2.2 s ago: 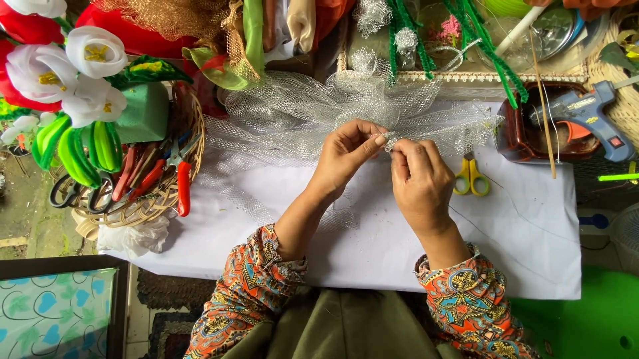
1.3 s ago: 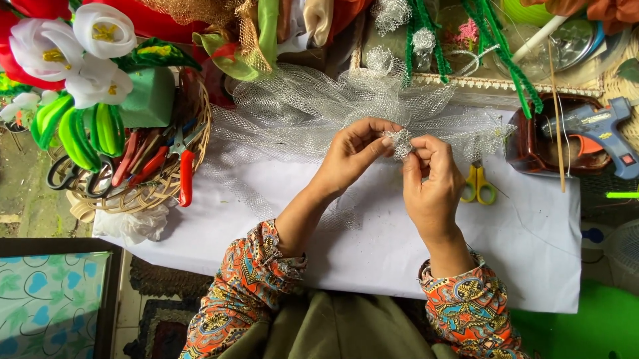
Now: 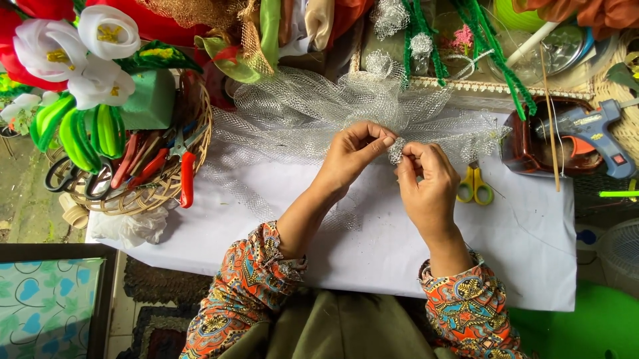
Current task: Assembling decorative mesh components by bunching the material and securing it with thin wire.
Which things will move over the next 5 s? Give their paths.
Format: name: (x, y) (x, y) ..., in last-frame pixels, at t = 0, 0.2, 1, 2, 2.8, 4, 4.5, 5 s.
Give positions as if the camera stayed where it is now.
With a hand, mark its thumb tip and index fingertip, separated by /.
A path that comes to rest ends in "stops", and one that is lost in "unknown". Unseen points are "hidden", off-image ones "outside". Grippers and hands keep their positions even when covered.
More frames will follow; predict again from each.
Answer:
small silver mesh rosette: (396, 150) (398, 150) (411, 144) (407, 146) (383, 133) (351, 120) (344, 110) (363, 118)
thin dark wire: hidden hidden hidden hidden (398, 172) hidden (430, 218) (430, 218)
left hand: (395, 140)/(392, 139) (398, 141)/(395, 139) (402, 153)/(402, 140) (400, 153)/(402, 142) (381, 136)/(380, 130) (346, 125)/(345, 110) (340, 112)/(339, 101) (362, 121)/(359, 107)
right hand: (407, 154)/(405, 154) (410, 154)/(407, 153) (415, 152)/(416, 148) (415, 154)/(413, 146) (406, 176)/(404, 155) (352, 131)/(355, 120) (370, 130)/(360, 117) (500, 200)/(510, 195)

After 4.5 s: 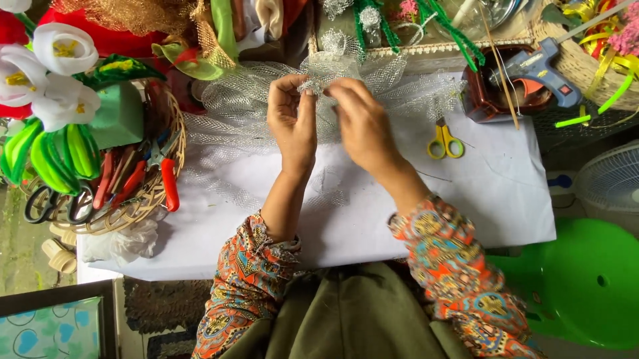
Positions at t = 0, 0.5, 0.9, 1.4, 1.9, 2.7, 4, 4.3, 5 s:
small silver mesh rosette: (310, 87) (330, 91) (329, 89) (334, 97) (340, 100) (340, 101) (341, 100) (343, 100) (351, 103)
needle with white thread: (469, 145) (471, 145) (464, 145) (433, 126) (366, 110) (388, 139) (350, 105) (351, 105) (358, 108)
left hand: (307, 89)/(303, 78) (329, 94)/(323, 81) (329, 94)/(326, 76) (336, 98)/(335, 84) (339, 102)/(340, 91) (340, 101)/(341, 89) (345, 101)/(343, 97) (346, 104)/(344, 97) (346, 105)/(351, 95)
right hand: (338, 102)/(327, 91) (473, 151)/(481, 145) (476, 149)/(478, 154) (438, 135)/(440, 127) (374, 109)/(367, 104) (392, 138)/(391, 133) (364, 112)/(354, 107) stops

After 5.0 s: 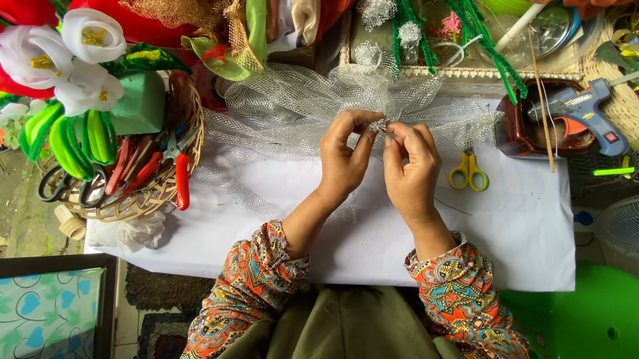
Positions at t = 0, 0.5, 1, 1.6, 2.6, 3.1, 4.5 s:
small silver mesh rosette: (378, 125) (380, 125) (383, 127) (384, 126) (382, 126) (385, 127) (391, 154)
needle with white thread: (385, 131) (387, 132) (388, 133) hidden hidden hidden (399, 145)
left hand: (373, 126)/(380, 117) (377, 126)/(380, 117) (379, 129)/(381, 120) (380, 129)/(383, 118) (380, 128)/(379, 117) (383, 130)/(378, 121) (395, 154)/(395, 147)
right hand: (392, 137)/(386, 128) (394, 135)/(389, 128) (394, 135)/(391, 130) (387, 136)/(388, 134) (388, 138)/(389, 117) (388, 137)/(391, 119) (402, 141)/(400, 138)

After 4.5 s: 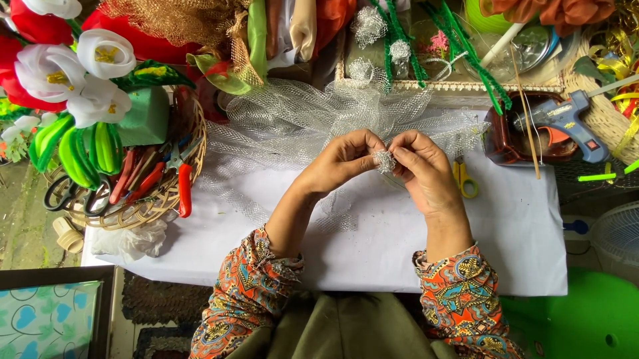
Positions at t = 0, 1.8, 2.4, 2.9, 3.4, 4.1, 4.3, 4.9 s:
small silver mesh rosette: (384, 162) (366, 142) (365, 142) (374, 154) (376, 155) (376, 159) (376, 159) (381, 157)
needle with white thread: (392, 153) hidden hidden (473, 141) (389, 153) (384, 155) (383, 156) (388, 152)
left hand: (388, 161)/(388, 155) (362, 143)/(367, 136) (363, 144)/(367, 134) (370, 154)/(374, 147) (374, 157)/(378, 145) stops

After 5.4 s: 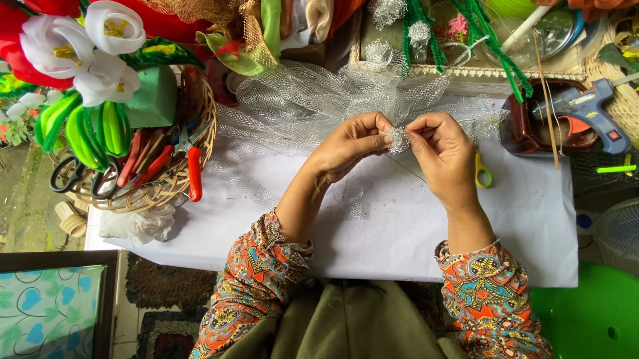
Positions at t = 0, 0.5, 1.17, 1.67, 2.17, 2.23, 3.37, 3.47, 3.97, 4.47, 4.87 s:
small silver mesh rosette: (397, 140) (392, 131) (365, 103) (355, 96) (341, 90) (344, 91) (372, 108) (372, 108) (379, 111) (384, 114) (388, 114)
needle with white thread: (405, 133) (400, 153) (388, 194) (394, 211) (399, 227) (388, 213) (382, 119) (382, 119) (387, 118) (390, 121) hidden
left hand: (392, 140)/(392, 133) (398, 138)/(395, 132) (368, 106)/(365, 105) (357, 99)/(354, 95) (344, 93)/(341, 91) (346, 94)/(344, 92) (374, 110)/(371, 104) (374, 110)/(371, 104) (380, 112)/(376, 104) (380, 114)/(379, 106) (380, 116)/(380, 108)
right hand: (411, 130)/(412, 127) (393, 137)/(393, 134) (424, 296)/(421, 300) unknown

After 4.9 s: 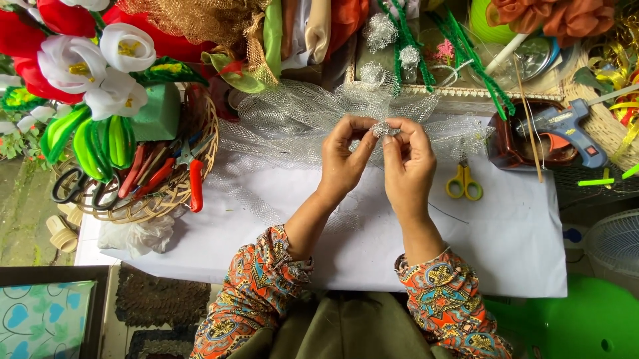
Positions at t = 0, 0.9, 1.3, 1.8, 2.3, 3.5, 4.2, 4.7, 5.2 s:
small silver mesh rosette: (381, 130) (384, 137) (392, 151) (381, 150) (366, 139) (387, 153) (392, 137) stops
needle with white thread: hidden hidden (399, 144) (432, 142) (477, 142) (394, 142) (410, 124) (409, 123) (409, 142)
left hand: (374, 132)/(374, 123) (383, 140)/(382, 131) (392, 152)/(393, 142) (378, 149)/(378, 142) (365, 136)/(365, 131) (386, 151)/(395, 130) (393, 145)/(390, 141) (388, 139)/(388, 141) (383, 131)/(382, 133)
right hand: (390, 136)/(390, 122) (387, 138)/(390, 128) (406, 137)/(400, 140) (500, 121)/(495, 124) outside (395, 142)/(391, 140) (398, 133)/(404, 137) (397, 134)/(402, 137) (416, 133)/(415, 131)

